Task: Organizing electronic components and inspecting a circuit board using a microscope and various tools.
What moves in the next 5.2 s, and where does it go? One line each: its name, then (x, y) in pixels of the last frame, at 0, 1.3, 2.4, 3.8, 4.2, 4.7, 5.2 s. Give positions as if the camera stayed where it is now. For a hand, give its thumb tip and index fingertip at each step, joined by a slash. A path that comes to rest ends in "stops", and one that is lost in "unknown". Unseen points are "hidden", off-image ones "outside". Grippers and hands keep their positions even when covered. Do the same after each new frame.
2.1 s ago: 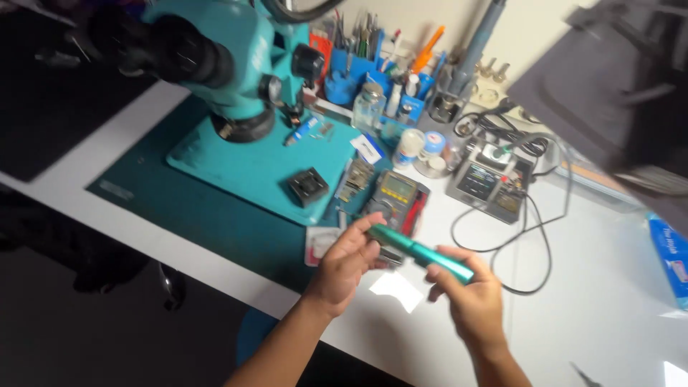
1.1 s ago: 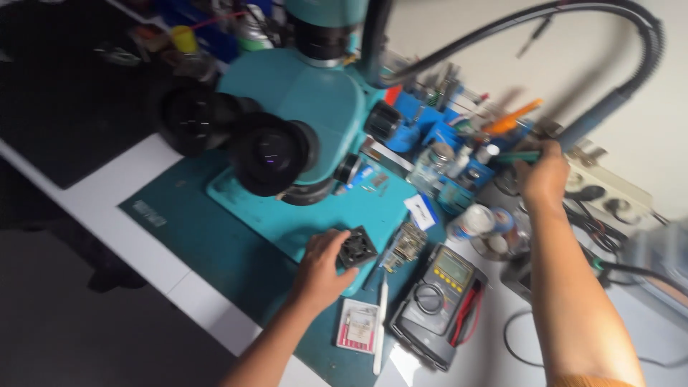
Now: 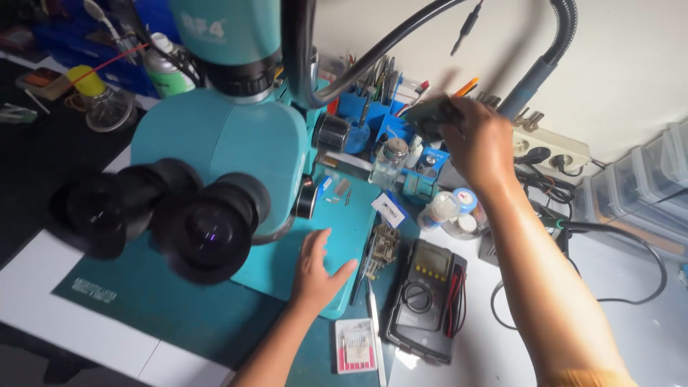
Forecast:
small black square fan: (430, 116) (396, 100) (336, 201) (370, 117) (348, 143) (335, 144) (347, 112)
clear glass bottle with metal cap: (389, 162) (389, 162) (389, 162) (362, 160) (360, 160) (344, 146) (354, 130)
left hand: (353, 261)/(328, 229) (341, 260)/(317, 227) (357, 220)/(322, 193) (387, 183)/(359, 163) (392, 191)/(368, 171) (393, 184)/(365, 163) (369, 207)/(362, 199)
right hand: (446, 128)/(453, 102) (407, 106)/(409, 79) (384, 136)/(386, 135) (392, 133)/(389, 113) (375, 153)/(372, 145) (361, 158)/(373, 143) (379, 245)/(367, 232)

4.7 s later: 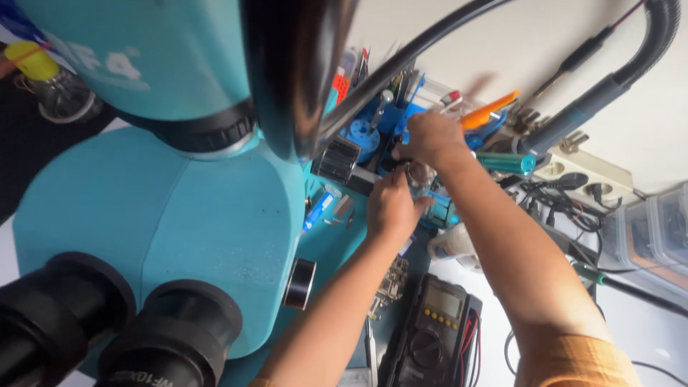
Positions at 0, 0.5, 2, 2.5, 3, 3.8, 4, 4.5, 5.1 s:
small black square fan: (391, 157) (443, 160) stops
clear glass bottle with metal cap: (418, 180) (453, 190) stops
small blue tube: (318, 210) (318, 210) (318, 210) (318, 210) (366, 203) (492, 113) hidden hidden hidden
thin dark hand tool: hidden (390, 297) (444, 101) hidden hidden hidden hidden hidden hidden
left hand: (433, 202)/(406, 170) (397, 219)/(390, 207) (392, 252)/(386, 239) (398, 250)/(392, 238) (396, 240)/(386, 246) (392, 243)/(380, 246) (393, 243)/(382, 247) (402, 247)/(389, 251) (400, 233)/(390, 233)
right hand: (402, 162)/(419, 148) (407, 275)/(396, 256) (444, 96)/(449, 96) (468, 100)/(475, 91) (370, 195)/(356, 180) (497, 120)/(490, 109) (482, 110)/(478, 105) (459, 112)/(461, 107) (420, 272)/(420, 249)

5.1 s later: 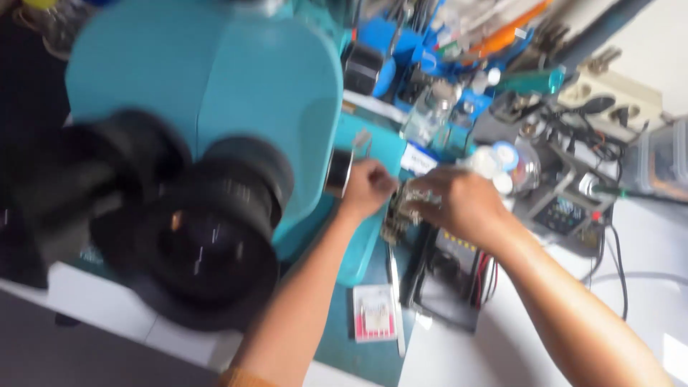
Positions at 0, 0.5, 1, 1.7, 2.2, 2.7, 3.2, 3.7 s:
pink and white flat plastic case: (374, 313) (392, 297) (424, 254) (451, 28) (433, 41) (415, 54) (397, 67) (397, 67)
long silver tweezers: (397, 300) (397, 300) (397, 300) (397, 300) (397, 300) (397, 300) (409, 293) (426, 271)
left hand: (394, 180)/(384, 181) (403, 251)/(396, 235) (408, 253)/(416, 232) (375, 210)/(367, 197) (376, 213)/(369, 200) (372, 203)/(364, 194) (365, 210)/(357, 199) (363, 209)/(353, 199)
right hand: (415, 209)/(413, 187) (397, 321)/(395, 267) (431, 260)/(433, 233) (458, 37)/(464, 26) (437, 49)/(437, 50) (438, 112)/(436, 112) (381, 270)/(396, 269) (400, 252)/(396, 242)

